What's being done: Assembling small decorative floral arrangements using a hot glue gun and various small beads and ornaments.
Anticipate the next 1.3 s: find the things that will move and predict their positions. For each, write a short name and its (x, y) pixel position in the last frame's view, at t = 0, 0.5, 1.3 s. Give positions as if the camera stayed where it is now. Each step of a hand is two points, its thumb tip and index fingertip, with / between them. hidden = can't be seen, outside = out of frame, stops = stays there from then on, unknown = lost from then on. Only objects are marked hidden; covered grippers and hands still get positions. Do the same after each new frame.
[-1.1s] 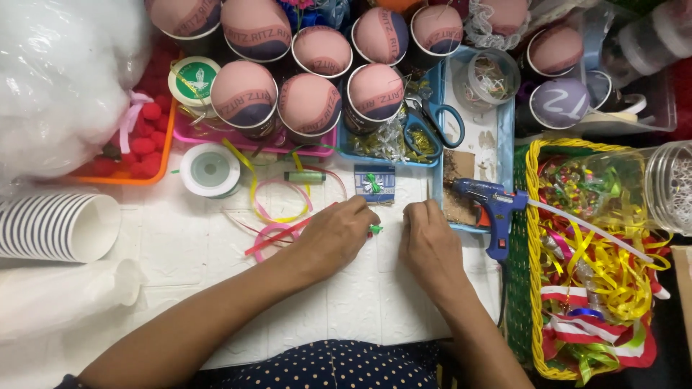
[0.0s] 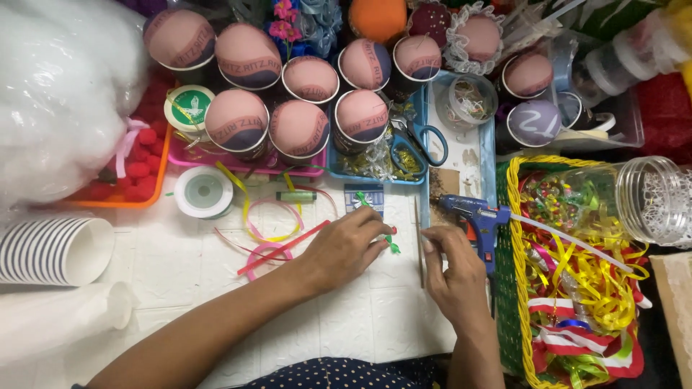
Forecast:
thin stick: (419, 246) (416, 241) (409, 232)
left hand: (387, 243)/(389, 230) (287, 209)/(290, 198) (279, 202)/(277, 205)
right hand: (429, 244)/(423, 237) (374, 259)/(383, 211) (323, 252)/(331, 196)

